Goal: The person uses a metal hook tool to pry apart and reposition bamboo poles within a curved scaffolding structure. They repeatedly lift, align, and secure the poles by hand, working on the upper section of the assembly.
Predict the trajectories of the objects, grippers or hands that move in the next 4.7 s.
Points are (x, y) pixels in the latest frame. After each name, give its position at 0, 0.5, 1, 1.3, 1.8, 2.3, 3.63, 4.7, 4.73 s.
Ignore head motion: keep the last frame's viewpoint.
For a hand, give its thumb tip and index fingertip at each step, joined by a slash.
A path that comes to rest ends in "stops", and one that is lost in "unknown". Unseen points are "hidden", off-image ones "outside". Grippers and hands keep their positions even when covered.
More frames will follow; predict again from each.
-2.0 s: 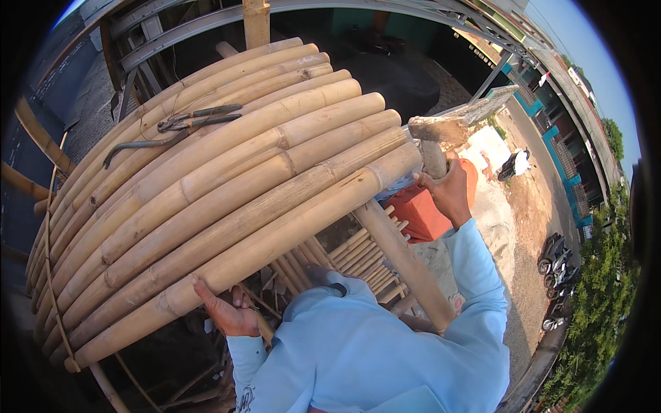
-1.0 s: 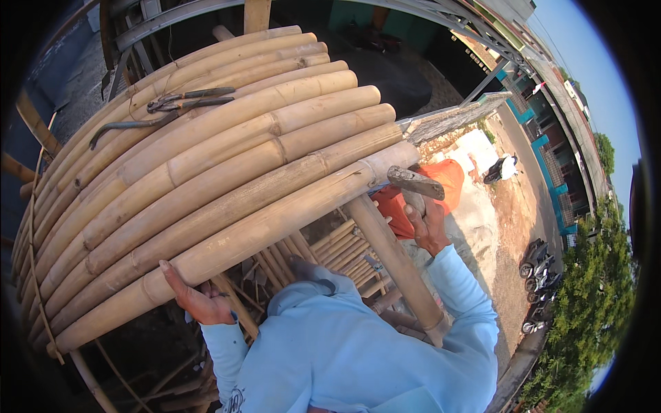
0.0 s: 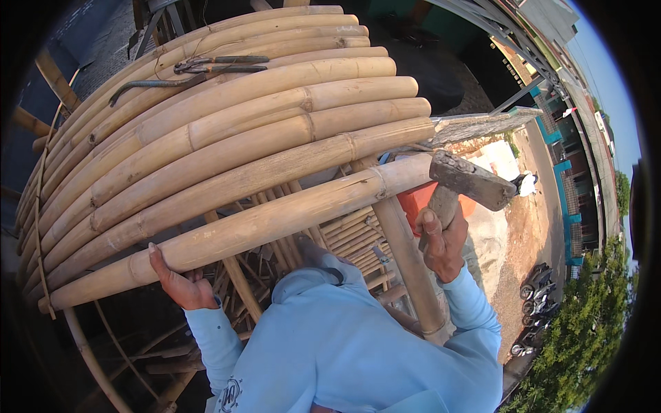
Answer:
smooth thick bamboo pole: (222, 237) (218, 238) (215, 239) (212, 236) (160, 270) (147, 286) (148, 349) (131, 355) (127, 350)
wooden-handled hatchet: (449, 194) (386, 190) (389, 192) (387, 181) (348, 101) (231, 87) hidden hidden hidden
left hand: (149, 253)/(156, 242) (148, 250)/(156, 239) (150, 250)/(159, 239) (150, 247)/(161, 235) (175, 259)/(181, 246) (211, 261)/(214, 250) (236, 339)/(189, 295) (225, 311)/(220, 304) (220, 310)/(218, 307)
right hand: (418, 216)/(426, 209) (395, 213)/(410, 199) (400, 210)/(415, 201) (397, 199)/(416, 195) (377, 120)/(391, 119) (284, 82)/(289, 62) (161, 399)/(156, 352) (177, 346)/(139, 321) (174, 335)/(134, 310)

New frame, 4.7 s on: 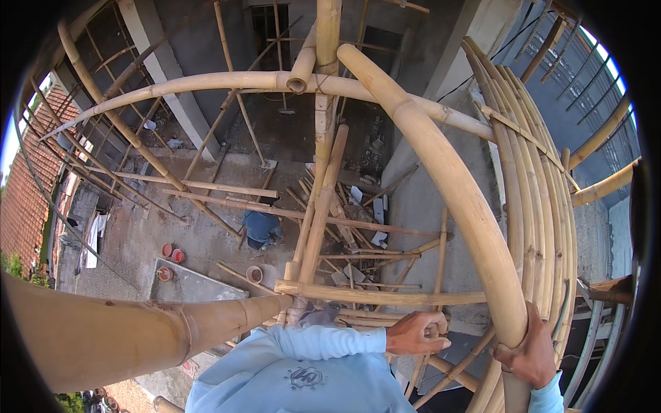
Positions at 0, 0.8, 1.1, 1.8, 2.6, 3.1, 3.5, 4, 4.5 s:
smooth thick bamboo pole: (485, 248) (543, 210) (505, 159) (386, 102) (388, 135) (414, 148) (363, 171) (332, 235) (353, 249)
left hand: (446, 346)/(439, 335) (403, 291)/(393, 285) (374, 253)/(363, 247) (434, 167)/(394, 96) unknown
right hand: (496, 351)/(512, 311) (553, 220)/(537, 183) (472, 165)/(448, 137) (332, 157)/(316, 151) (308, 175)/(361, 114) (402, 177)/(433, 133) (394, 211)/(403, 173) (364, 248)/(353, 217) (340, 267)/(334, 249)

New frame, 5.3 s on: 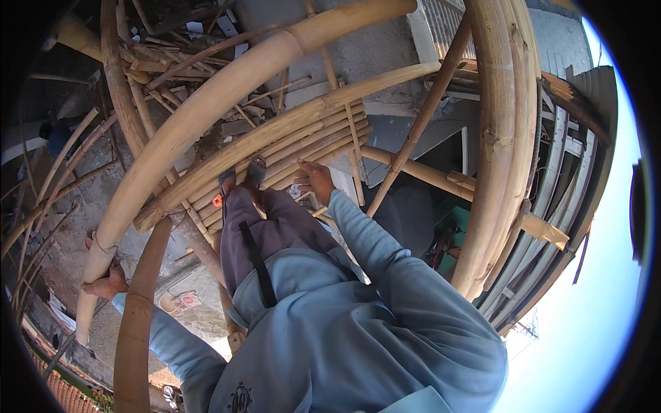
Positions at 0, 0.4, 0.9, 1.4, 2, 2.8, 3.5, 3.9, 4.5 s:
smooth thick bamboo pole: (186, 126) (203, 125) (180, 116) (166, 138) (187, 158) (184, 170) (276, 144) (283, 145) (247, 163)
left hand: (83, 287)/(89, 258) (86, 276)/(94, 260) (80, 298)/(88, 280) (85, 306)/(91, 283) (82, 287)/(94, 265) (95, 234)/(107, 226) (120, 238)/(124, 232) (121, 254)/(124, 247) (128, 224)/(135, 228)
right hand: (299, 162)/(299, 167) (296, 111)/(306, 124) (299, 83)/(299, 90) (284, 39)/(283, 48) (305, 53)/(298, 51) (286, 107)/(284, 107) (351, 102)/(354, 113) (375, 94)/(378, 103) (385, 86)/(385, 92)

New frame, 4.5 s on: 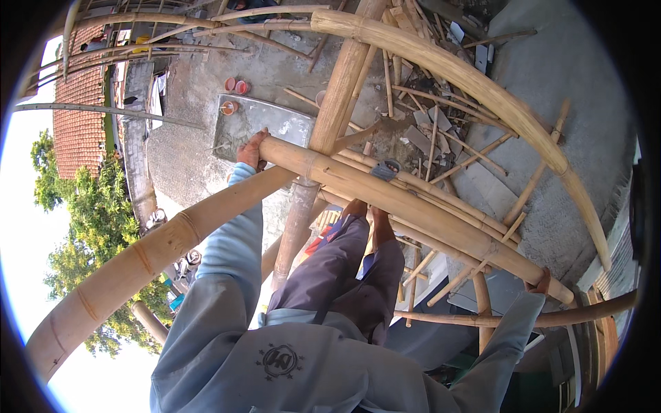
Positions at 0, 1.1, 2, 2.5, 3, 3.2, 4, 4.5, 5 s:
smooth thick bamboo pole: (408, 206) (423, 216) (394, 195) (394, 196) (441, 218) (442, 219) (420, 185) (436, 187) (449, 201)
left hand: (263, 129)/(267, 138) (256, 124)/(259, 132) (265, 121)/(263, 129) (260, 121)/(259, 130) (257, 115)/(257, 126) (258, 116)/(256, 128) (273, 119)/(262, 125) (292, 111)/(285, 116) (306, 119)/(304, 125)
right hand: (547, 266)/(542, 269) (526, 262)/(513, 264) (427, 228)/(436, 194) (426, 229)/(432, 194) (410, 223)/(418, 192) (406, 223)/(415, 190) (384, 260)/(406, 245) (410, 301)/(423, 295) unknown

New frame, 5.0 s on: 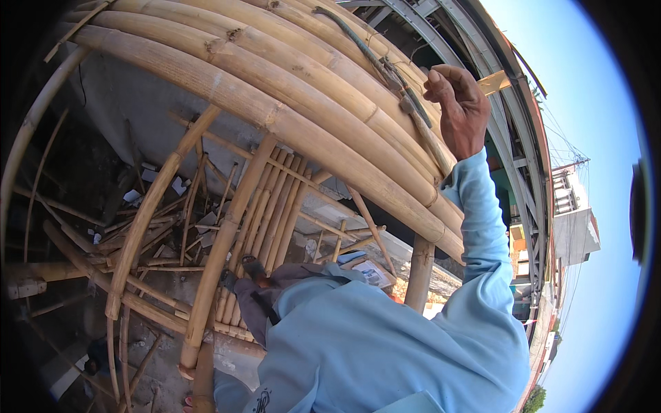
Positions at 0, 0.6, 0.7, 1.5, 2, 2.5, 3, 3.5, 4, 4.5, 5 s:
smooth thick bamboo pole: (227, 235) (224, 246) (225, 248) (220, 262) (217, 270) (215, 274) (216, 276) (217, 278) (219, 273) (223, 266) (240, 244)
wooden-handled hatchet: (423, 130) (423, 124) (423, 123) (205, 278) (188, 303) (190, 320) (192, 318) (192, 323) (181, 314) (192, 318) (240, 227)
left hand: (177, 340)/(185, 342) (181, 352)/(189, 347) (179, 350)/(187, 345) (184, 360)/(193, 354) (181, 357)/(193, 355) (181, 359)/(190, 356) (181, 362)/(188, 359) (189, 358)/(196, 357) (184, 362)/(192, 362) (182, 360)/(194, 360) (181, 358)/(189, 357)
right hand: (432, 77)/(428, 73) (435, 151)/(440, 146) (436, 149)/(440, 147) (217, 289)/(211, 274) (197, 302)/(188, 292) (196, 310)/(185, 304) (199, 311)/(189, 302) (201, 318)/(189, 310) (192, 304)/(183, 297) (198, 313)/(191, 301) (240, 243)/(247, 232)

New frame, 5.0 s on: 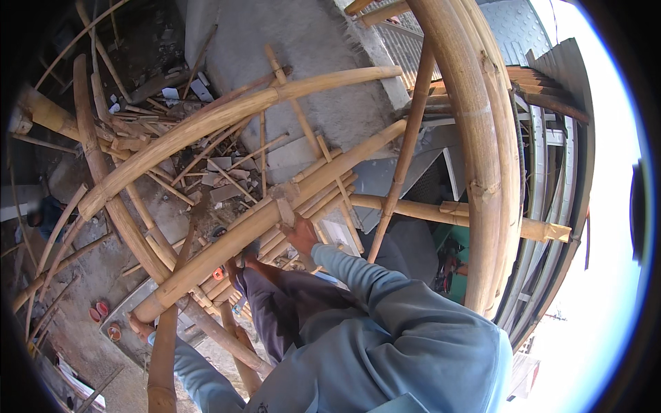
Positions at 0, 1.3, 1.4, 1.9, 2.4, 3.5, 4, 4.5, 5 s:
smooth thick bamboo pole: (263, 219) (271, 220) (270, 222) (271, 218) (272, 219) (246, 235) (251, 234) (273, 217) (259, 218)
wooden-handled hatchet: (285, 209) (297, 207) (296, 206) (299, 205) (296, 204) (303, 197) stops
rough streaked bamboo pole: (222, 116) (246, 146) (254, 162) (274, 187) (272, 184) (242, 207) (246, 203) (263, 189) (244, 195)
left hand: (133, 295)/(142, 298) (214, 178)/(201, 164) (228, 197)/(213, 184) (236, 227)/(223, 210) (232, 230)/(221, 206) (277, 194)/(256, 186) (275, 196)/(253, 191) (272, 200)/(247, 188) (230, 165)/(232, 170)
right hand: (277, 226)/(288, 218) (278, 220)/(286, 218) (280, 217)/(287, 216) (280, 215)/(286, 213) (280, 214)/(286, 212) (285, 200)/(291, 193) (286, 202)/(293, 194) (280, 206)/(286, 204) (285, 212)/(290, 208)

